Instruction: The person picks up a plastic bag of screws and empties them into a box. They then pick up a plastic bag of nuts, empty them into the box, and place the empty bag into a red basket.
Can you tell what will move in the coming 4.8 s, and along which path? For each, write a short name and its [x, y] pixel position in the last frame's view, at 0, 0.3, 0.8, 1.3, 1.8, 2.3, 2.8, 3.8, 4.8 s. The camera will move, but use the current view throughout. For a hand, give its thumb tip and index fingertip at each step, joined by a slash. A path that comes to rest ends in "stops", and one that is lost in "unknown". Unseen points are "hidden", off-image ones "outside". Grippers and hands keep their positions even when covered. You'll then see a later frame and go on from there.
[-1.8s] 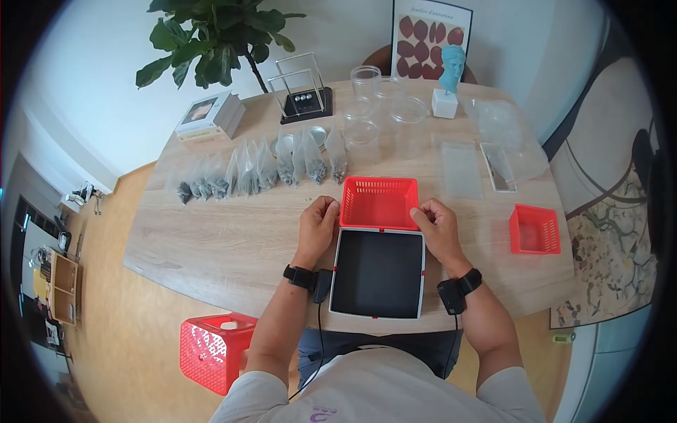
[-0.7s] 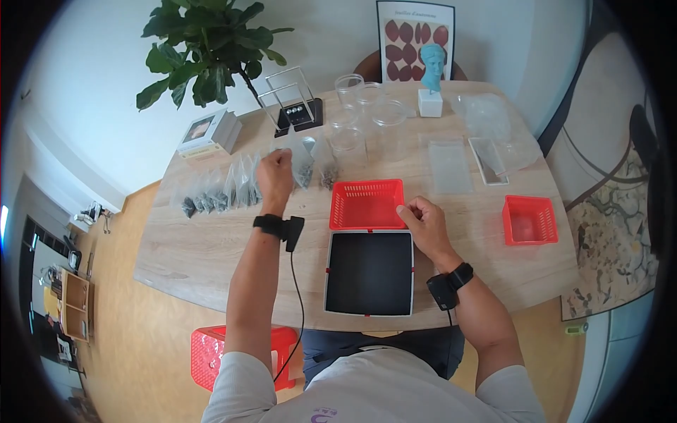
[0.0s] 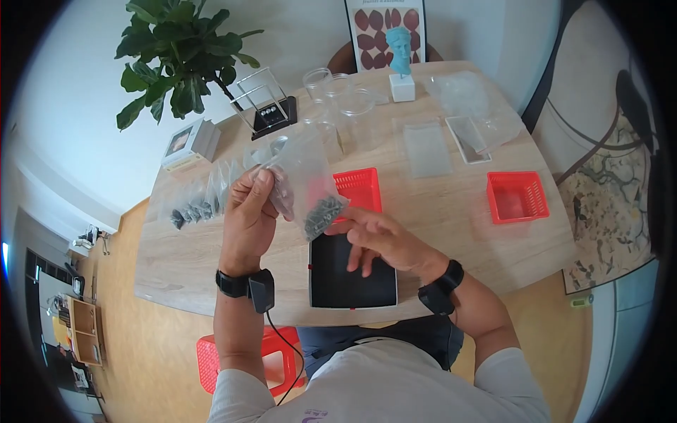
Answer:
clear plastic screw bag: [307, 190] [326, 206] [359, 227] [372, 233] [365, 237] [348, 242] [353, 234] [365, 221] [352, 220]
left hand: [261, 168]/[283, 178] [286, 196]/[304, 202] [345, 252]/[347, 245] [352, 251]/[344, 228] [344, 249]/[336, 225] [348, 253]/[344, 224] [348, 248]/[344, 222] [342, 235]/[344, 228] [332, 208]/[333, 194]
right hand: [348, 229]/[334, 221] [363, 214]/[349, 213] [381, 191]/[379, 206] [377, 208]/[378, 214] [366, 221]/[369, 224] [341, 227]/[349, 223] [342, 224]/[345, 219] [371, 198]/[372, 199] [371, 201]/[374, 205]

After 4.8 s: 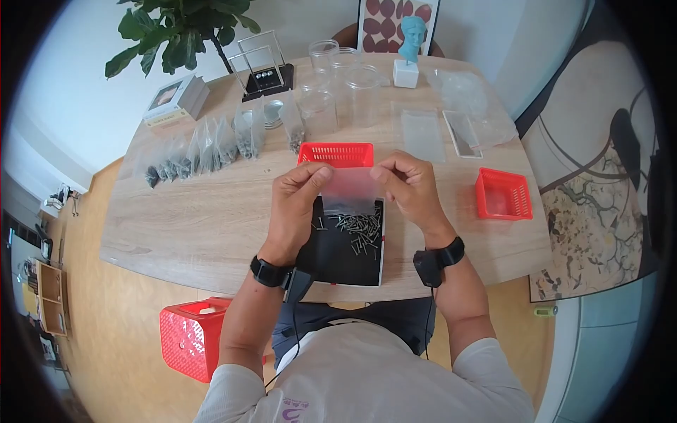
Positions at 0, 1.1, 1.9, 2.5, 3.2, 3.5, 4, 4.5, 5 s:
clear plastic screw bag: [348, 190] [393, 145] [426, 132] [422, 137] stops
clear plastic nut bag: [246, 137] [246, 137] [246, 137] [246, 137] [246, 137] [241, 138] [231, 138] [314, 146] [385, 140]
left hand: [329, 175]/[331, 161] [313, 187]/[322, 184] [277, 191]/[285, 192] [276, 195]/[282, 196] [244, 157]/[236, 150] [247, 132]/[237, 131] [218, 125]/[222, 136] [284, 131]/[304, 142] [345, 242]/[325, 208]
right hand: [371, 173]/[373, 177] [432, 137]/[420, 143] [433, 144]/[433, 142] [426, 158]/[436, 146] [423, 154]/[438, 141] [422, 154]/[436, 142] [424, 150]/[438, 138] [360, 163]/[322, 184] [401, 139]/[382, 151]

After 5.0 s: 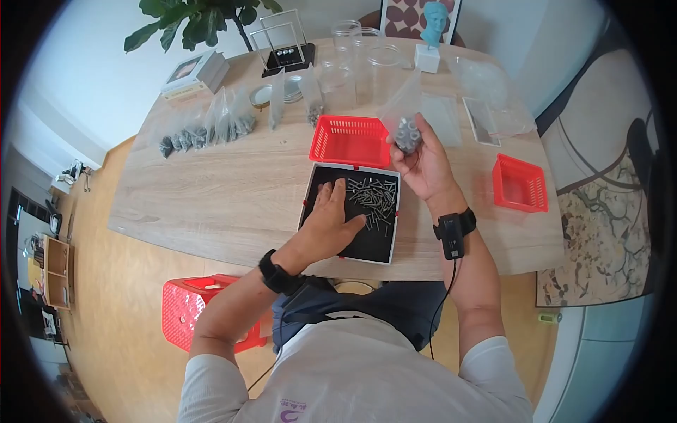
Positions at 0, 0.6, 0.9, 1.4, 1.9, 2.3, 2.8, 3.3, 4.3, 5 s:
clear plastic nut bag: [404, 116] [384, 127] [362, 178] [340, 209] [322, 216] [338, 201] [344, 206] [345, 205] [344, 182] [454, 108]
left hand: [357, 217]/[339, 181] [346, 219]/[348, 192] [337, 258]/[327, 240] [345, 261]/[333, 245] [344, 261]/[331, 248] [332, 258]/[322, 244] [330, 214]/[329, 204] [332, 200]/[336, 196] [322, 185]/[325, 177] [291, 203]/[291, 192]
right hand: [420, 114]/[401, 125] [407, 122]/[393, 135] [374, 156]/[374, 162] [341, 200]/[355, 196] [321, 199]/[337, 190] [345, 174]/[361, 173] [362, 206]/[357, 185] [372, 195]/[368, 188] [370, 172]/[377, 182] [481, 126]/[479, 126]

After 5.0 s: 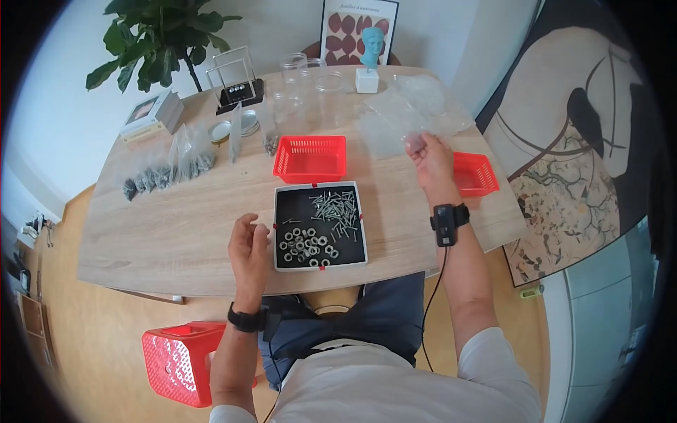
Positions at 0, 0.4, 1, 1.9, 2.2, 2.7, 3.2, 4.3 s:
clear plastic nut bag: [397, 118] [384, 133] stops
clear plastic bolt bag: [202, 151] [202, 151] [202, 151] [199, 142] [191, 113] [245, 95] [329, 122] [392, 158]
left hand: [263, 225]/[260, 215] [259, 231]/[257, 224] [226, 199]/[219, 189] [188, 127]/[181, 138] [177, 98]/[173, 110] [227, 55]/[220, 74] [306, 91]/[301, 109] [309, 215]/[310, 211]
right hand: [423, 130]/[422, 130] [401, 143]/[411, 140] [391, 147]/[391, 150] [391, 147]/[390, 149] [391, 147]/[391, 149] [341, 156]/[331, 158] [363, 129]/[321, 130] [424, 161]/[403, 163]

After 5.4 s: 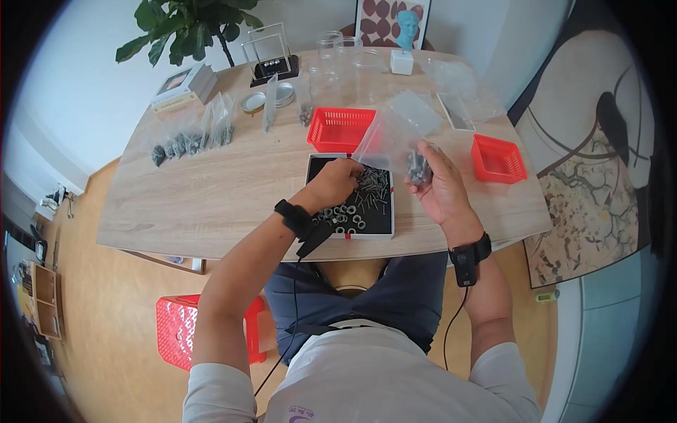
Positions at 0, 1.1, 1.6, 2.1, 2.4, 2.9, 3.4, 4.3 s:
clear plastic bolt bag: [395, 146] [330, 171] [323, 164] [325, 156] [326, 158] [328, 147] [329, 141] [335, 111]
left hand: [349, 179]/[356, 169] [349, 216]/[340, 206] [347, 218]/[338, 209] [292, 186]/[297, 179] [316, 154]/[313, 141] [324, 150]/[325, 148] [323, 154]/[323, 147] [316, 94]/[322, 95]
right hand: [423, 142]/[416, 150] [321, 151]/[341, 146] [319, 127]/[335, 132] [324, 116]/[344, 124] [321, 135]/[331, 129] [345, 129]/[347, 128] [351, 99]/[348, 110] [344, 109]/[345, 115]

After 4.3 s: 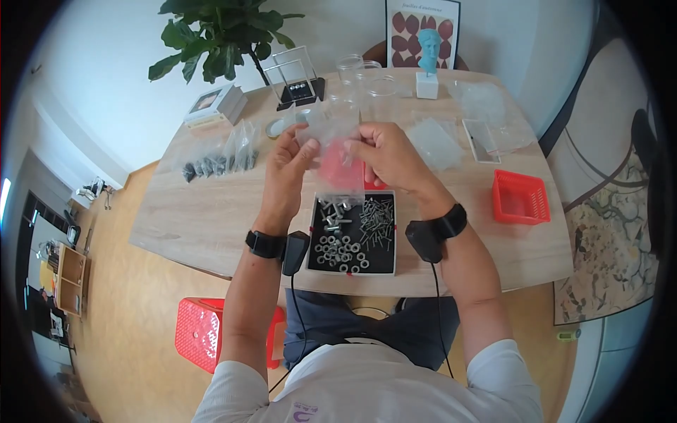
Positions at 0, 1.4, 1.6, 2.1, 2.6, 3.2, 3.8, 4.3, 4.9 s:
clear plastic bolt bag: [334, 153] [345, 160] [344, 156] [321, 162] [330, 161] [337, 141] [344, 159] [346, 148] [338, 160]
left hand: [314, 138]/[322, 137] [320, 159]/[326, 177] [314, 155]/[319, 174] [304, 148]/[310, 170] [318, 158]/[315, 141] [307, 142]/[312, 144] [315, 154]/[316, 155] [308, 133]/[312, 147] [295, 144]/[301, 155]
right hand: [343, 151]/[347, 156] [354, 116]/[359, 125] [357, 117]/[360, 122] [318, 174]/[331, 165] [341, 154]/[345, 153] [361, 121]/[364, 125] [343, 114]/[352, 126] [361, 104]/[377, 122] [355, 125]/[361, 141]

